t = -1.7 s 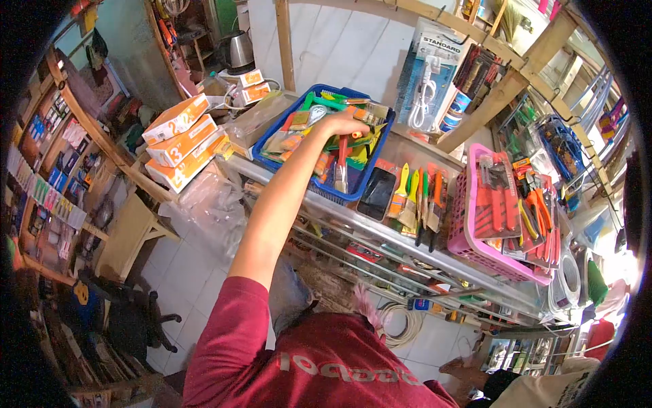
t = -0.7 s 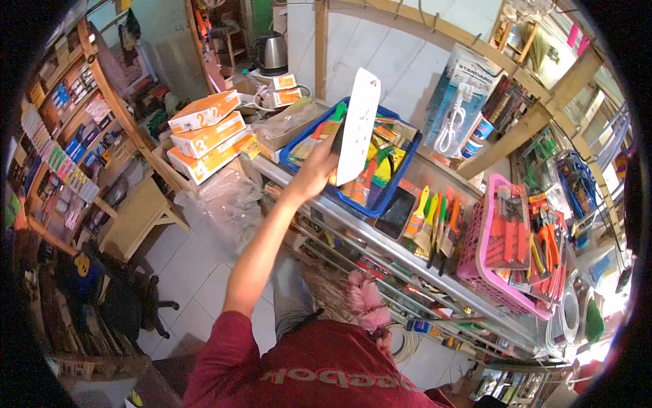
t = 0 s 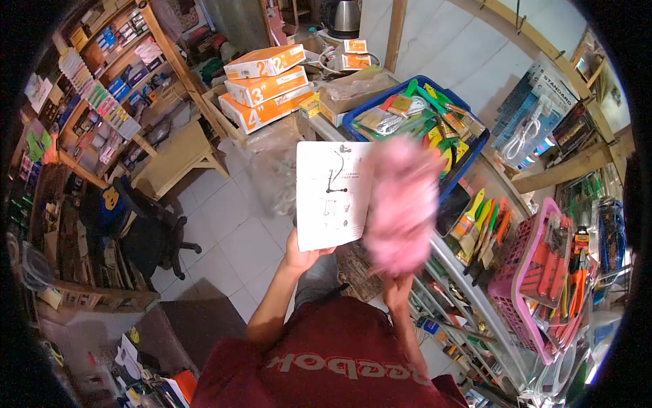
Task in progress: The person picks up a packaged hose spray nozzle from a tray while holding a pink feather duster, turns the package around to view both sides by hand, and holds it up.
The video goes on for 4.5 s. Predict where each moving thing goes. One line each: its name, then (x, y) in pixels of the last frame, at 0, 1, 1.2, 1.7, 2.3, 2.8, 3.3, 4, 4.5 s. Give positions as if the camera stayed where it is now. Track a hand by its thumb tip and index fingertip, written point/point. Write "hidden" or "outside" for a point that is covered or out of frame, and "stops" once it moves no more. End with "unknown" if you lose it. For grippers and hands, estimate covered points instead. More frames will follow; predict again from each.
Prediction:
packaged green hose spray nozzle: (332, 196) (351, 199) (354, 191) (333, 205) (326, 210) (327, 201) (326, 195) (304, 181) (311, 180)
pink feather duster: (401, 209) (367, 232) (340, 237) (395, 199) (380, 202) (410, 193) (382, 204) (324, 248) (334, 247)
left hand: (296, 219)/(324, 218) (320, 226)/(340, 226) (316, 223)/(337, 220) (308, 227)/(329, 221) (296, 231)/(326, 227) (300, 226)/(327, 224) (302, 224)/(327, 222) (283, 216)/(308, 212) (301, 214)/(322, 213)
right hand: (383, 270)/(383, 263) (378, 266)/(381, 264) (370, 271)/(377, 256) (374, 262)/(375, 255) (374, 258)/(375, 251) (380, 257)/(381, 252) (370, 267)/(371, 264) (363, 273)/(366, 267) (368, 275)/(369, 267)

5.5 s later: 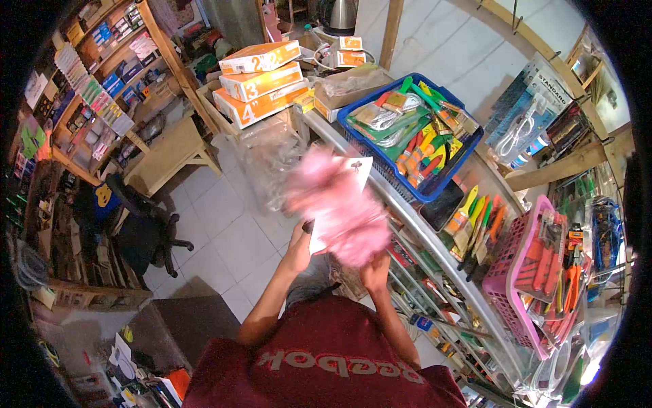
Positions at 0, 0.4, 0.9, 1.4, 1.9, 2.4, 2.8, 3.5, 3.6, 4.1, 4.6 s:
packaged green hose spray nozzle: (346, 189) (332, 185) (342, 186) (321, 211) (305, 189) (308, 194) (332, 201) (308, 221) (300, 214) (296, 222) (322, 212)
pink feather duster: (343, 209) (357, 215) (333, 246) (384, 204) (350, 233) (352, 236) (404, 199) (374, 198) (386, 182) (349, 202) (375, 177)
left hand: (310, 223)/(326, 217) (312, 220)/(317, 205) (309, 228)/(313, 200) (305, 227)/(309, 199) (298, 229)/(294, 194) (298, 226)/(297, 191) (307, 234)/(311, 201) (287, 242)/(294, 210) (275, 239)/(285, 216) (282, 231)/(300, 220) (286, 229)/(321, 231)
right hand: (361, 253)/(364, 257) (369, 258)/(369, 253) (377, 266)/(380, 253) (386, 254)/(387, 244) (368, 273)/(368, 258) (378, 272)/(378, 259) (387, 259)/(389, 249) (387, 257)/(388, 246) (384, 256)/(385, 247) (368, 259)/(374, 262) (355, 269)/(356, 266)

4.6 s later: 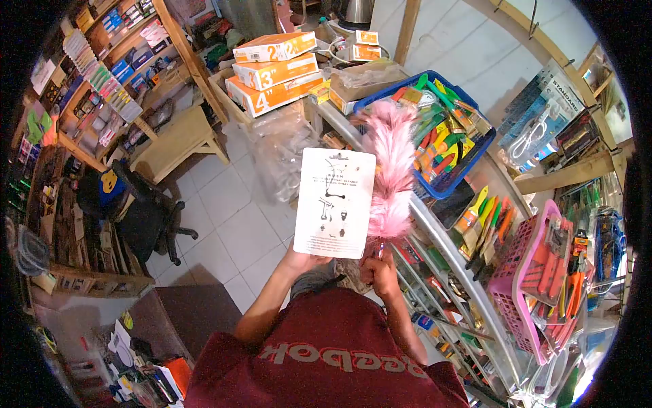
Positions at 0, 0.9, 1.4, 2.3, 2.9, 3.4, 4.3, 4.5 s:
packaged green hose spray nozzle: (335, 203) (356, 205) (353, 203) (341, 197) (325, 192) (323, 195) (343, 203) (342, 205)
pink feather duster: (389, 171) (422, 172) (440, 170) (398, 185) (386, 179) (379, 176) (440, 181) (437, 177)
left hand: (299, 219)/(334, 222) (328, 224)/(343, 224) (322, 220)/(338, 221) (307, 214)/(330, 214) (296, 209)/(317, 204) (292, 211)/(312, 208) (331, 226)/(338, 218) (315, 224)/(341, 221)
right hand: (365, 262)/(366, 260) (374, 260)/(375, 247) (384, 259)/(382, 249) (374, 284)/(372, 282) (366, 256)/(365, 249) (382, 249)/(381, 246) (361, 252)/(362, 241) (363, 250)/(368, 242)

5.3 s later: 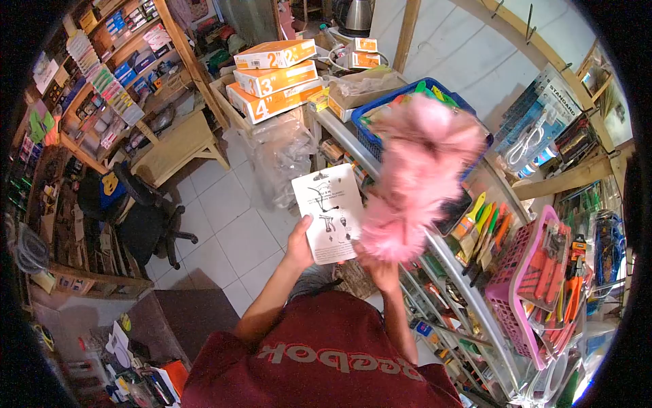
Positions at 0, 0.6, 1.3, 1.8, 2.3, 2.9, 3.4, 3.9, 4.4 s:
packaged green hose spray nozzle: (330, 213) (327, 217) (327, 218) (322, 205) (312, 216) (287, 196) (282, 198) (293, 206) (303, 218)
pink feather duster: (418, 178) (404, 190) (410, 178) (324, 265) (311, 280) (387, 211) (356, 217) (342, 256) (403, 227)
left hand: (301, 219)/(326, 208) (320, 226)/(324, 209) (290, 209)/(321, 200) (288, 209)/(313, 202) (285, 215)/(312, 209) (253, 195)/(277, 180) (252, 195)/(284, 180) (256, 191)/(294, 185) (278, 206)/(301, 199)
right hand: (358, 264)/(358, 255) (368, 260)/(371, 258) (358, 258)/(360, 248) (370, 270)/(373, 256) (358, 272)/(357, 254) (375, 265)/(381, 249) (363, 264)/(367, 247) (364, 263)/(366, 248) (356, 268)/(359, 252)

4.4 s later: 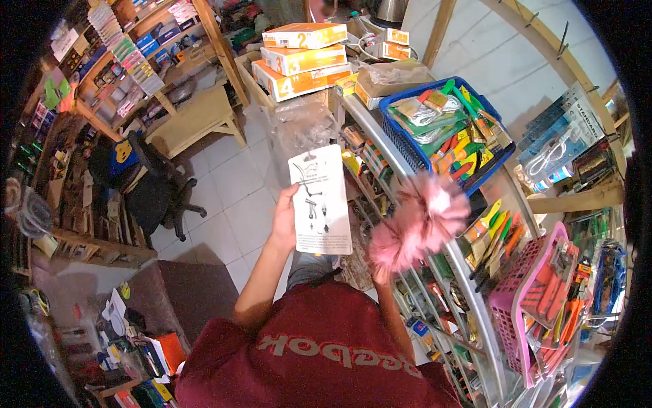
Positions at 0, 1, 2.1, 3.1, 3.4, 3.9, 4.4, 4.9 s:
packaged green hose spray nozzle: (321, 201) (293, 187) (267, 124) (310, 147) (302, 141) (302, 139) (302, 161) (297, 166)
pink feather duster: (418, 222) (411, 141) (321, 197) (363, 206) (344, 212) (323, 224) (363, 180) (340, 178)
left hand: (297, 186)/(320, 181) (281, 178)/(304, 173) (253, 135)/(278, 113) (283, 135)/(308, 126) (277, 133)/(308, 122) (284, 132)/(321, 128) (291, 149)/(315, 147) (294, 161)/(309, 153)
right hand: (366, 259)/(371, 243) (354, 219)/(356, 215) (341, 245)/(341, 243) (372, 261)/(373, 264) (356, 268)/(356, 259) (361, 271)/(364, 264) (373, 245)/(377, 250) (368, 232)/(373, 237)

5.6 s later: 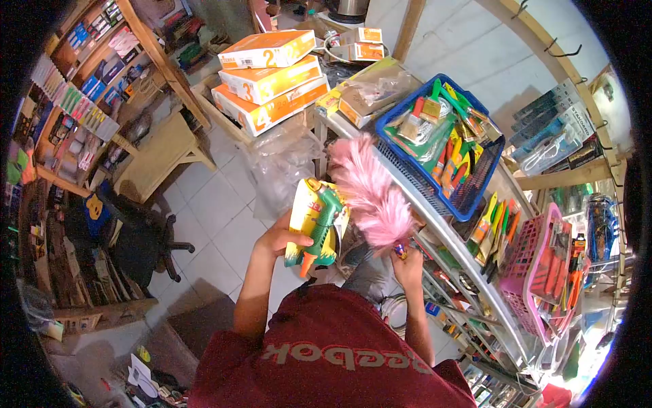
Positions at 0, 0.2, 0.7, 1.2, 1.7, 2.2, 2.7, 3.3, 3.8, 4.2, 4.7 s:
packaged green hose spray nozzle: (318, 224) (319, 223) (322, 216) (314, 205) (306, 197) (298, 187) (321, 204) (324, 209) (337, 228) (322, 235) (315, 229)
pink feather duster: (372, 192) (374, 191) (359, 204) (352, 212) (357, 206) (345, 216) (369, 189) (369, 191) (380, 193) (375, 193) (353, 207)
left hand: (312, 243)/(321, 205) (311, 240)/(319, 202) (316, 225)/(319, 196) (329, 220)/(324, 197) (314, 203)/(308, 183) (306, 212)/(301, 189) (314, 223)/(309, 186) (320, 221)/(317, 192) (345, 242)/(330, 202) (316, 257)/(321, 221) (317, 244)/(317, 203)
right hand: (393, 254)/(398, 257) (391, 253)/(398, 259) (389, 259)/(394, 264) (386, 264)/(391, 268) (377, 267)/(382, 271) (380, 266)/(385, 270) (385, 260)/(390, 261) (385, 261)/(389, 266) (392, 259)/(397, 268) (392, 260)/(397, 262) (386, 260)/(390, 265)

